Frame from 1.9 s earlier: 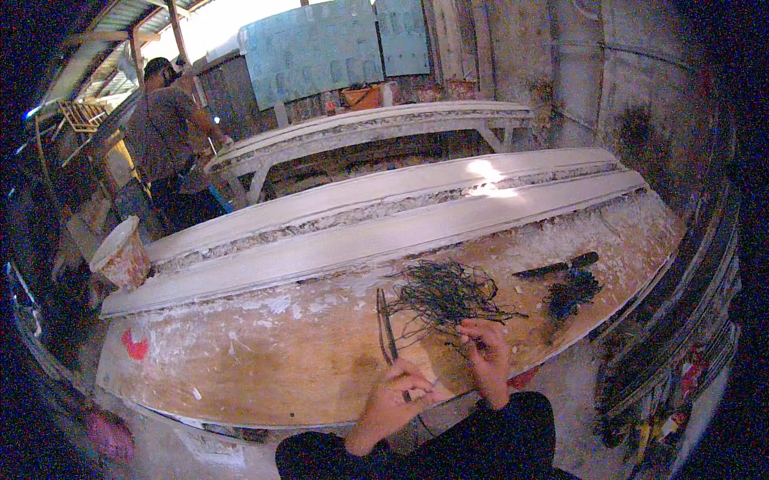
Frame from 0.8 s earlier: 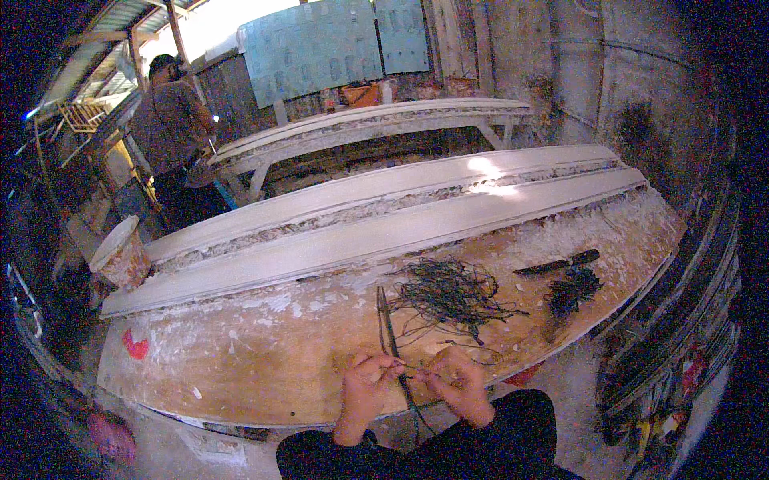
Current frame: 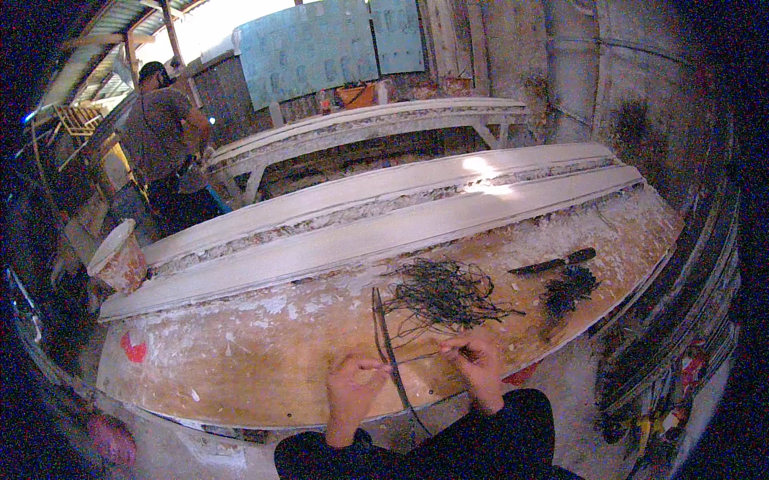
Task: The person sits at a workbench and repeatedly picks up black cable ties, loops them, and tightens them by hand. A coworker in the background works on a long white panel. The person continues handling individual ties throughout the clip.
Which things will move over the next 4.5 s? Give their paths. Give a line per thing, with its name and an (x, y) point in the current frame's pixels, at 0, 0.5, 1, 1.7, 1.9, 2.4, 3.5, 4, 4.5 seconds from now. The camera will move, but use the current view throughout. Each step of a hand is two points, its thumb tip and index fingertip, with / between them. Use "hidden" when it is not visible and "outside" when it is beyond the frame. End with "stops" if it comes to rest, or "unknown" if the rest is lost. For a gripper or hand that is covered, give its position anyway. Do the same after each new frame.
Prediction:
thin black tie strand: (416, 358) (363, 384) (400, 382) (445, 379) (424, 367) (368, 384) (440, 379) (458, 380) (441, 379)
left hand: (385, 369)/(377, 368) (348, 357)/(345, 355) (389, 369)/(388, 363) (440, 418)/(433, 411) (404, 386)/(392, 383) (352, 359)/(348, 359) (443, 416)/(441, 409) (464, 428)/(464, 424) (444, 438)/(435, 430)
right hand: (444, 353)/(441, 346) (385, 427)/(372, 416) (410, 398)/(415, 393) (446, 347)/(444, 336) (449, 349)/(445, 346) (390, 422)/(380, 413) (438, 355)/(446, 354) (449, 350)/(446, 343) (448, 353)/(449, 347)

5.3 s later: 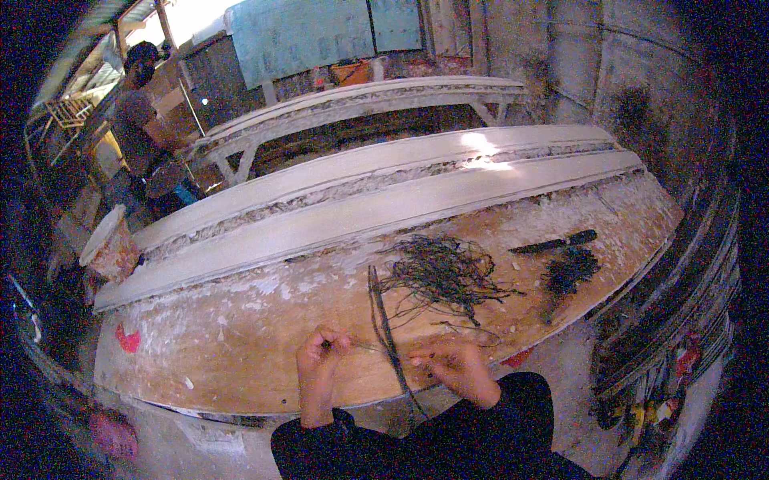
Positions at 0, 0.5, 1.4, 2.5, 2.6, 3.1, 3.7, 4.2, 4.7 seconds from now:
wide flat black tie strip: (383, 317) (383, 317) (381, 326) (371, 302) (357, 311) (369, 348) (387, 352) (397, 339) (416, 332)
left hand: (347, 340)/(342, 342) (338, 335)/(332, 338) (390, 361)/(396, 356) (384, 349)/(382, 332) (385, 347)/(381, 325) (351, 352)/(360, 333) (319, 348)/(324, 333) (344, 353)/(346, 342) (344, 346)/(345, 339)
right hand: (417, 364)/(415, 356) (394, 378)/(403, 378) (433, 347)/(436, 333) (409, 358)/(414, 353) (410, 357)/(415, 351) (417, 363)/(417, 356) (452, 358)/(452, 362) (499, 321)/(487, 323) (524, 318)/(517, 310)

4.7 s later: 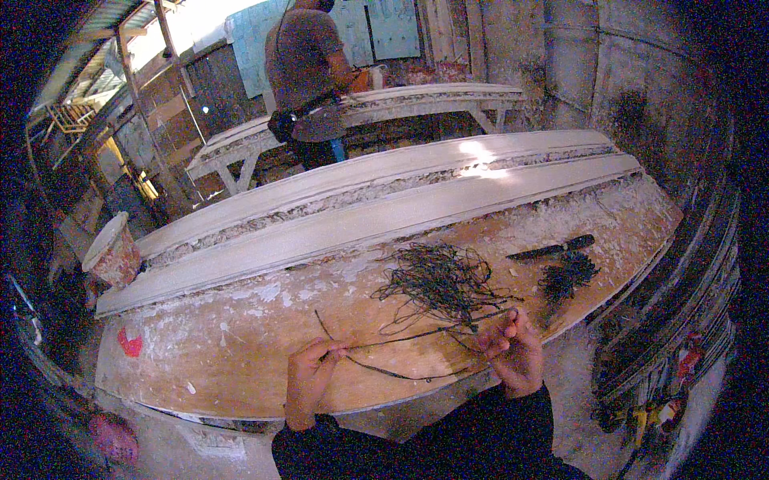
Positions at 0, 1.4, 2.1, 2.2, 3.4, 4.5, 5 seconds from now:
wide flat black tie strip: (413, 337) (394, 329) (392, 334) (388, 327) (424, 347) (370, 320) (361, 319)
left hand: (343, 352)/(345, 345) (407, 359)/(408, 351) (413, 362)/(411, 356) (410, 358)/(411, 357) (428, 379)/(427, 385) (388, 347)/(394, 351) (394, 351)/(397, 355)
right hand: (520, 322)/(513, 315) (416, 356)/(417, 353) (419, 355)/(424, 357) (417, 358)/(423, 360) (464, 331)/(443, 322) (415, 372)/(403, 360) (411, 366)/(409, 358)

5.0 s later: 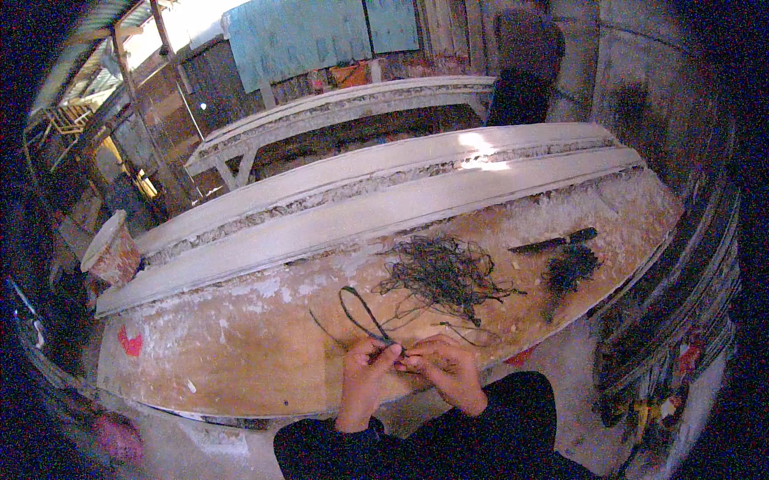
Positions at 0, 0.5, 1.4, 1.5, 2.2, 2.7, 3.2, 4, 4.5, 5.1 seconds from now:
wide flat black tie strip: (362, 314) (357, 330) (370, 325) (373, 325) (408, 311) (417, 320) (429, 333) (411, 361) (412, 354) (427, 337)
left hand: (396, 347)/(399, 350) (408, 355)/(408, 352) (405, 366)/(400, 358) (406, 367)/(398, 360) (403, 365)/(399, 356) (410, 369)/(409, 361) (408, 370)/(397, 350) (409, 383)/(419, 371) (417, 384)/(408, 373) (413, 380)/(403, 357)
right hand: (414, 362)/(411, 353) (422, 347)/(422, 345) (414, 370)/(413, 370) (415, 370)/(414, 370) (414, 371)/(414, 365) (428, 376)/(420, 368) (427, 382)/(414, 373) (423, 371)/(421, 369) stops

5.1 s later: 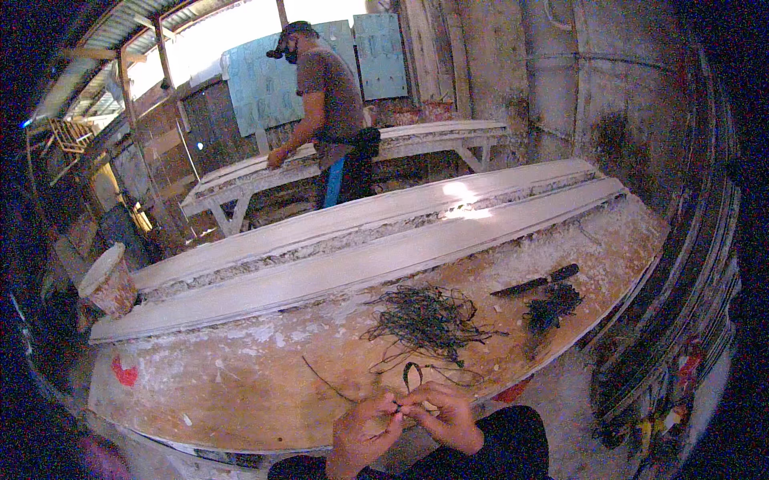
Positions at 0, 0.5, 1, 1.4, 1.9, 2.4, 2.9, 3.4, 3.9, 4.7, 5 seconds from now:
wide flat black tie strip: (411, 378) (397, 401) (398, 411) (387, 392) (401, 379) (404, 380) (392, 423) (402, 423) (394, 416) (406, 433) (414, 426)
left hand: (400, 417)/(389, 396) (394, 411)/(383, 392) (394, 412)/(392, 407) (392, 401)/(391, 395) (394, 401)/(392, 394) (398, 404)/(393, 396) (396, 433)/(393, 431) (388, 441)/(387, 440) (407, 424)/(400, 411) (400, 445)/(396, 446) (404, 433)/(402, 408)
right hand: (404, 410)/(404, 403) (402, 413)/(402, 409) (404, 411)/(400, 413) (405, 402)/(402, 400) (404, 402)/(404, 397) (406, 403)/(404, 395) (406, 433)/(400, 431) (414, 435)/(420, 430) (409, 421)/(404, 416) (414, 440)/(423, 435) (427, 396)/(421, 390)

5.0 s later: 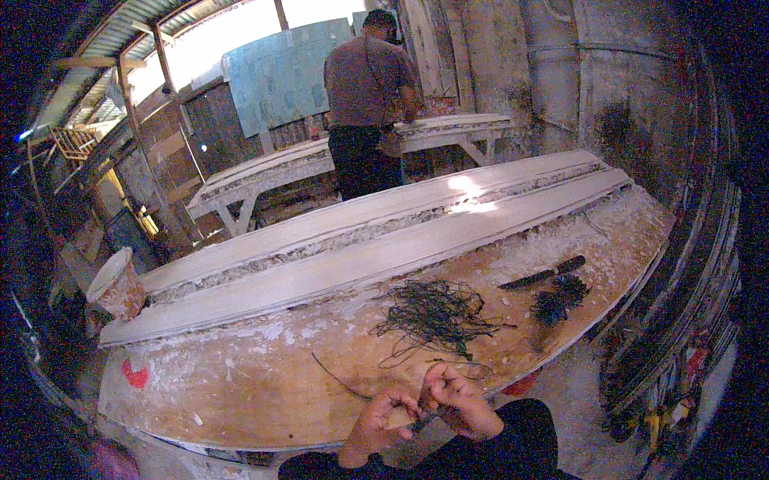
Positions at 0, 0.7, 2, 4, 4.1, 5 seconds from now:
wide flat black tie strip: (423, 420) (415, 392) (406, 402) (442, 408) (445, 408) (355, 411)
left hand: (413, 428)/(411, 403) (397, 396)/(394, 385) (397, 394)/(388, 395) (426, 423)/(414, 418) (437, 431)/(423, 425) (351, 378)/(337, 380)
right hand: (435, 390)/(429, 384) (436, 380)/(428, 382) (422, 407)/(428, 394) (436, 387)/(440, 383) (441, 381)/(445, 377) (382, 459)/(367, 450)

